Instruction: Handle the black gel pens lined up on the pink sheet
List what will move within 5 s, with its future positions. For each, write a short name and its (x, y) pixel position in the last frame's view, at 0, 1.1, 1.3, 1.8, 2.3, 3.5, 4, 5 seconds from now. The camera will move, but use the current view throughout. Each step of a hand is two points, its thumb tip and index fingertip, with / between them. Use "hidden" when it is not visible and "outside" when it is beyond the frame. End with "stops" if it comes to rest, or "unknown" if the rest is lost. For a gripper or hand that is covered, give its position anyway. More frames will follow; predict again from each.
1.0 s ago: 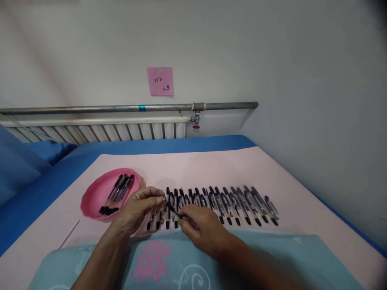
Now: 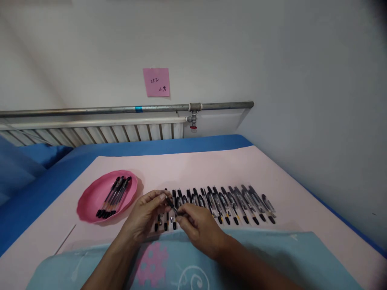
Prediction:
clear and black pen cap: hidden hidden hidden hidden hidden (151, 187) (157, 188) (171, 192)
left hand: (167, 194)/(168, 194) (168, 196)/(168, 196) (169, 194)/(167, 200) (165, 192)/(167, 198) (161, 193)/(164, 194) (151, 188)/(148, 198) (157, 188)/(156, 199) (177, 199)/(176, 203)

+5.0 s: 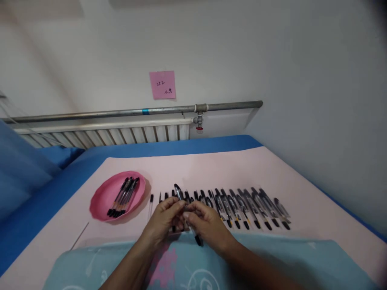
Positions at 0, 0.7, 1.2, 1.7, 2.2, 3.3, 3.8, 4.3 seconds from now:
black gel pen: (188, 216) (111, 192) (117, 196) stops
black gel pen: (150, 209) (150, 209) (150, 209) (148, 213) (176, 216) (189, 220) (189, 222) (186, 225)
clear and black pen cap: (179, 193) (114, 178) (123, 182) stops
thin black ink refill: (159, 205) (159, 205) (159, 205) (159, 205) hidden (155, 209) (156, 189) (162, 190)
left hand: (185, 201)/(183, 205) (115, 183)/(112, 186) (118, 182)/(116, 186) (148, 211)/(146, 215) (178, 216)/(173, 221) (157, 210)/(152, 217) (159, 192)/(156, 197) (165, 193)/(161, 192)
right hand: (184, 214)/(185, 215) (182, 218)/(181, 221) (182, 224)/(180, 227) (183, 222)/(182, 226) (185, 210)/(183, 214) (187, 211)/(194, 218) (186, 214)/(195, 223) (180, 224)/(187, 231)

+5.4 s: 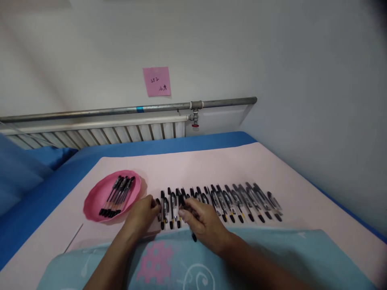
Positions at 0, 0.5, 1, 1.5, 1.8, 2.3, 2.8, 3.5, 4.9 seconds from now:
black gel pen: (188, 219) (188, 220) (187, 220) (186, 221) (185, 223) (186, 226) (186, 225) (186, 224) (168, 200)
small metal pen tip: hidden hidden hidden (157, 213) (163, 191) (169, 194) (170, 193) (174, 194) (149, 186)
left hand: (157, 204)/(154, 208) (156, 214)/(155, 217) (161, 214)/(158, 221) (162, 212)/(157, 217) (161, 189)/(161, 189) (169, 193)/(169, 193) (169, 192)/(168, 193) (175, 194)/(175, 196) (150, 185)/(149, 184)
right hand: (182, 210)/(187, 218) (181, 211)/(187, 219) (180, 213)/(187, 219) (179, 216)/(189, 222) (177, 218)/(187, 225) (178, 218)/(186, 225) (178, 217)/(187, 225) (179, 211)/(183, 221) (183, 215)/(180, 209)

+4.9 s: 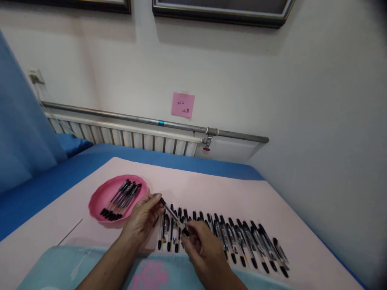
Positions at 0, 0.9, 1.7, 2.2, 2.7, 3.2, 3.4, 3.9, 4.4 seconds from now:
black gel pen: (174, 217) (178, 218) (179, 222) (179, 218) (115, 188) hidden hidden hidden hidden
clear and black pen cap: (154, 219) (154, 219) (154, 219) (154, 219) (154, 219) (154, 219) (157, 216) (169, 221) (163, 201)
small metal pen tip: (160, 197) (161, 200) (163, 202) (167, 196) (125, 169) hidden hidden hidden hidden
left hand: (160, 197)/(159, 195) (162, 199)/(160, 199) (167, 201)/(164, 202) (173, 206)/(173, 207) (126, 183)/(127, 182) (146, 198)/(148, 199) (154, 215)/(154, 217) (174, 223)/(172, 222) (164, 206)/(163, 204)
right hand: (187, 237)/(185, 230) (188, 231)/(188, 235) (185, 232)/(184, 235) (185, 228)/(184, 237) (181, 234)/(179, 235) (183, 233)/(180, 237) (183, 233)/(181, 239) (187, 232)/(184, 236) (189, 226)/(186, 228)

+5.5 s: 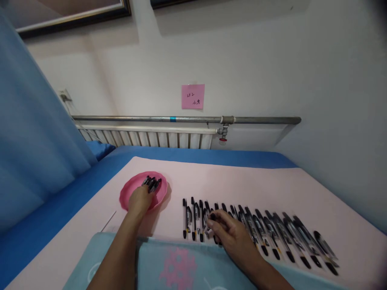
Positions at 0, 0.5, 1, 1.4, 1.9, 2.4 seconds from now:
black gel pen: (145, 190) (194, 218) (199, 220) (152, 189) (143, 193) (143, 193)
clear and black pen cap: (211, 219) (233, 202) (212, 213) (160, 176) (149, 183) (149, 183)
left hand: (152, 192)/(150, 192) (201, 221)/(199, 227) (204, 223)/(207, 219) (153, 184)/(155, 181) (119, 202)/(117, 202) (108, 221)/(107, 224)
right hand: (210, 220)/(210, 223) (236, 199)/(234, 205) (220, 208)/(221, 217) (219, 209)/(216, 207) (217, 211)/(216, 213) (217, 213)/(215, 217)

